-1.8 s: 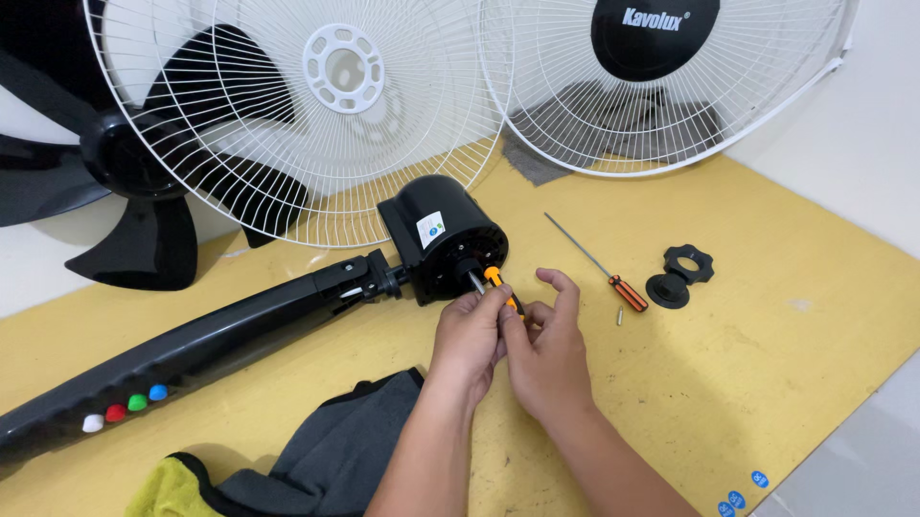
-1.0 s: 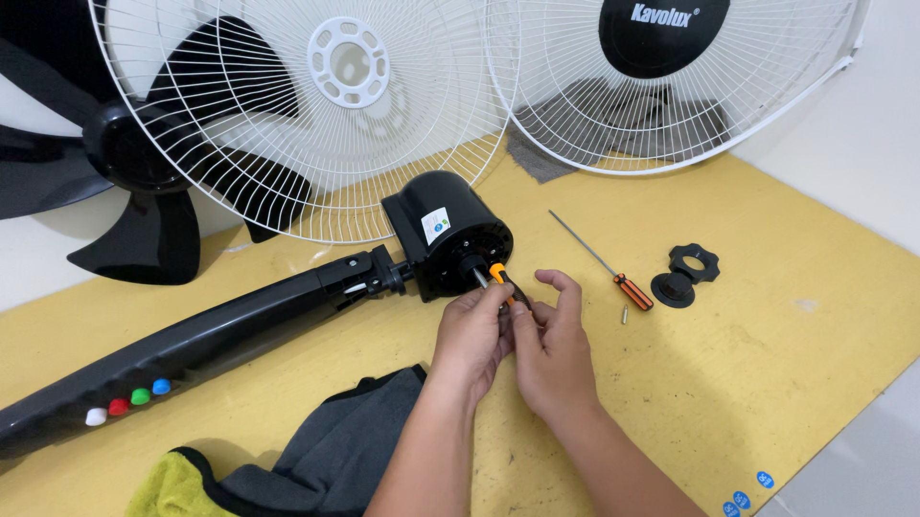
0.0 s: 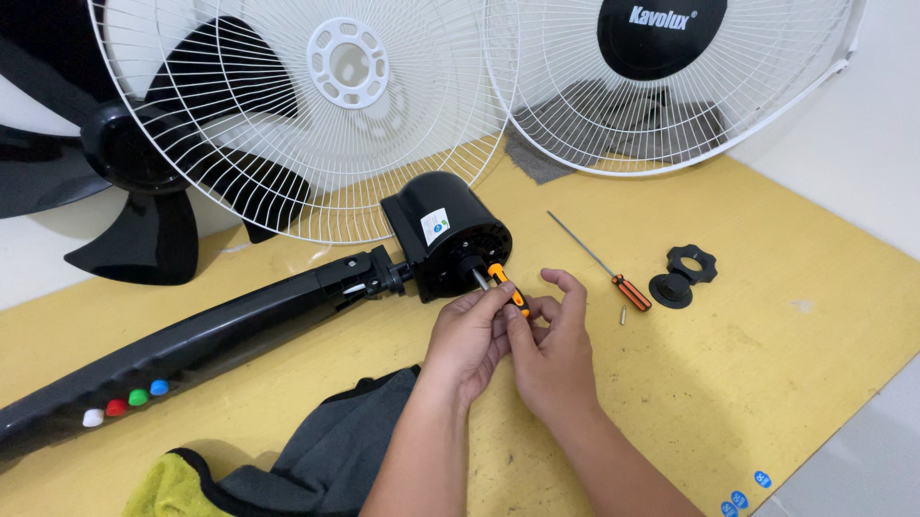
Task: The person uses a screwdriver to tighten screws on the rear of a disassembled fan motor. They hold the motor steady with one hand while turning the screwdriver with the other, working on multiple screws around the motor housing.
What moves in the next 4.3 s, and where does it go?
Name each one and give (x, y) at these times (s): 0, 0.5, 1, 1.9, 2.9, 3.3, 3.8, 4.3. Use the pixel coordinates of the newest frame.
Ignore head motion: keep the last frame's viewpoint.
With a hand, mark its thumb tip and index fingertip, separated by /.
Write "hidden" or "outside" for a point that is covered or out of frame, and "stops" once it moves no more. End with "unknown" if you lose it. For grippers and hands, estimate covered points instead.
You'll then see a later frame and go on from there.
right hand: (515, 316)/(545, 278) (514, 311)/(539, 275) (511, 315)/(535, 277) (514, 305)/(542, 275) (513, 313)/(528, 298) (521, 290)/(531, 303) (512, 297)/(527, 282) (505, 289)/(513, 277)

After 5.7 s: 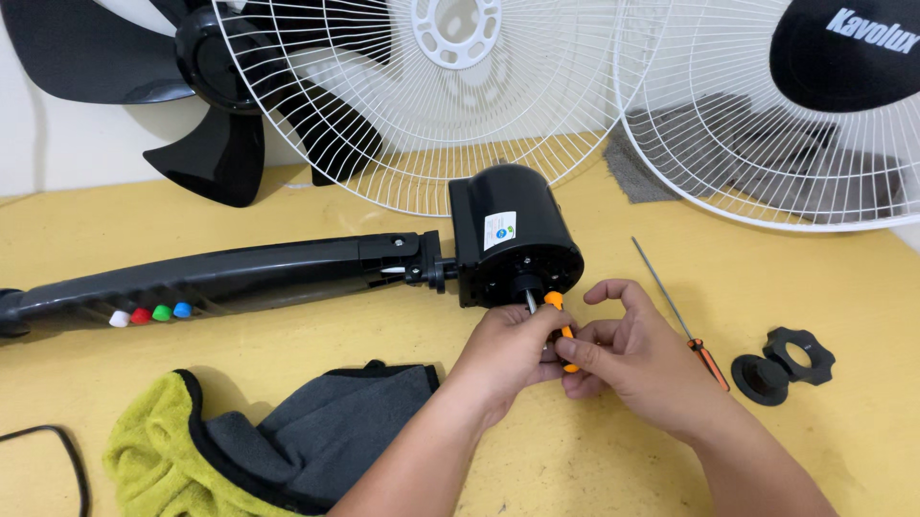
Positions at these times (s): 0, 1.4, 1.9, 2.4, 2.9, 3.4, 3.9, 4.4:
right hand: (560, 336)/(581, 302) (566, 326)/(581, 299) (568, 328)/(581, 295) (567, 328)/(580, 296) (560, 334)/(583, 294) (555, 339)/(584, 292) (563, 340)/(599, 290) (555, 340)/(578, 283)

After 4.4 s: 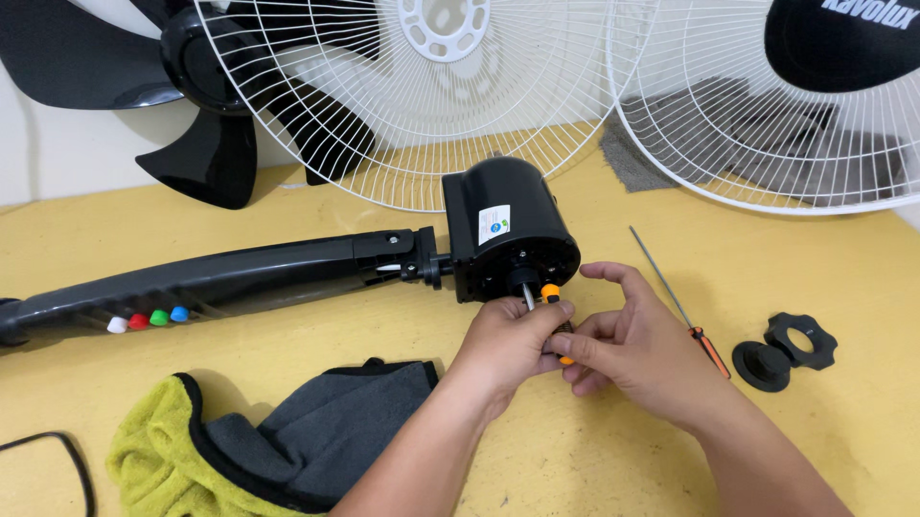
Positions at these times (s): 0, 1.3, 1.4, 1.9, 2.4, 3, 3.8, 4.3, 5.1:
left hand: (562, 305)/(565, 321) (558, 303)/(559, 318) (558, 308)/(560, 323) (563, 306)/(559, 320) (560, 304)/(556, 321) (550, 292)/(563, 317) (538, 280)/(548, 315) (537, 287)/(550, 308) (536, 301)/(539, 326)
right hand: (556, 333)/(578, 274) (565, 328)/(575, 284) (560, 329)/(586, 281) (551, 333)/(581, 280) (561, 326)/(571, 288) (562, 325)/(572, 281) (555, 332)/(562, 366) (560, 334)/(569, 372) (547, 344)/(562, 383)

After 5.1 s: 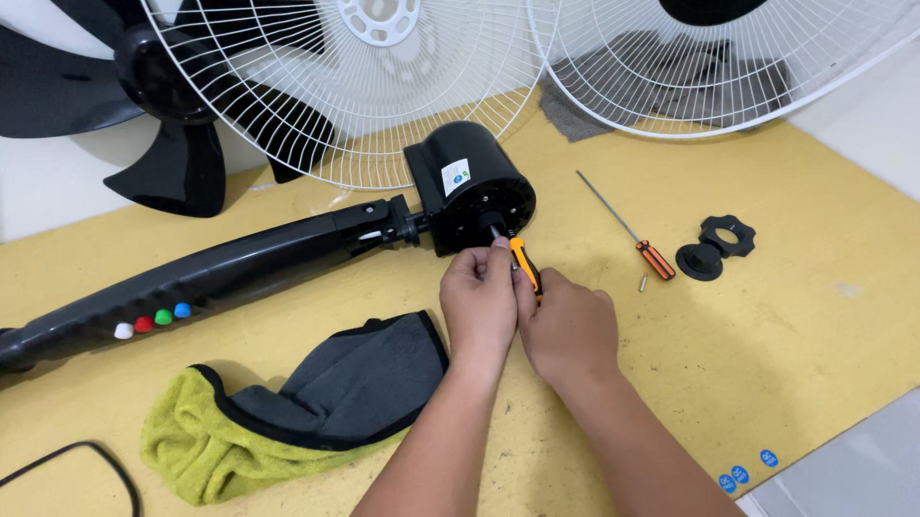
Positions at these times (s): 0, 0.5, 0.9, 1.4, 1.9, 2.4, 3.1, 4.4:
left hand: (500, 240)/(507, 265) (501, 244)/(512, 266) (503, 243)/(511, 275) (500, 246)/(507, 281) (505, 245)/(510, 280) (507, 252)/(505, 290) (496, 207)/(465, 245) (507, 202)/(486, 140)

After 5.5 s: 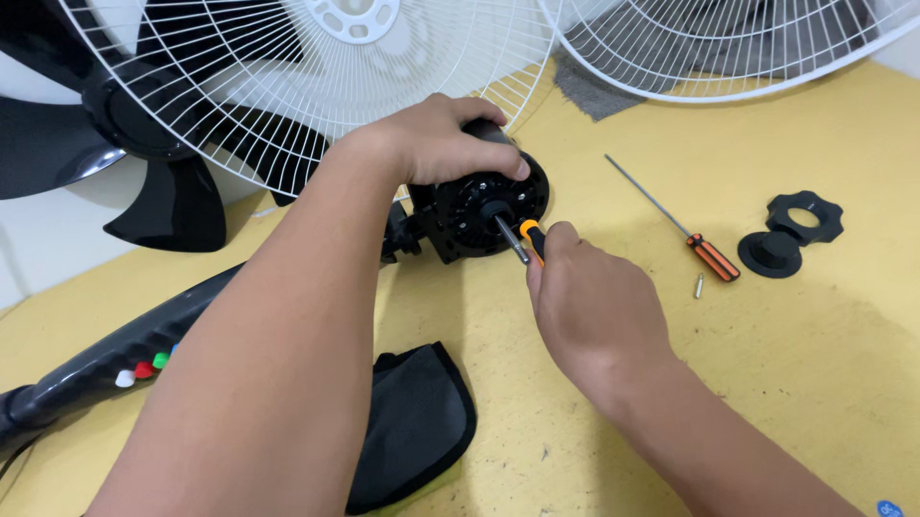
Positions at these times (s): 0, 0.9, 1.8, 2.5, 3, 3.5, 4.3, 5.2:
orange and black stubby screwdriver: (539, 246) (543, 257) (552, 257) (560, 250) stops
left hand: (511, 176)/(493, 124) (518, 190)/(504, 110) (499, 294)/(509, 278) (550, 248)/(576, 255) (550, 242)/(577, 244) stops
right hand: (534, 263)/(562, 271) (539, 287)/(569, 287) (546, 284)/(581, 302) (562, 274)/(576, 280) (565, 270)/(592, 269) (564, 269)/(588, 255) (554, 276)/(574, 268) (560, 272)/(583, 272)

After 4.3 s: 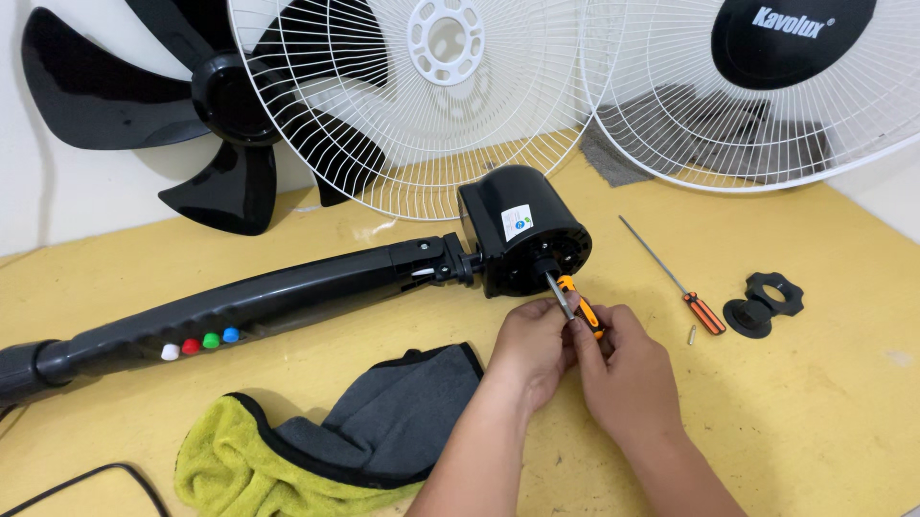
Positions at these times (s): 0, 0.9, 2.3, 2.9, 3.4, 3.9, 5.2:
left hand: (571, 293)/(586, 304) (572, 294)/(590, 304) (570, 296)/(594, 301) (574, 292)/(587, 302) (570, 292)/(579, 295) (558, 279)/(570, 293) (555, 284)/(571, 299)
right hand: (576, 325)/(588, 321) (581, 323)/(596, 326) (581, 322)/(604, 318) (590, 303)/(598, 314) (578, 308)/(587, 328) (567, 319)/(573, 340) (566, 317)/(576, 342)

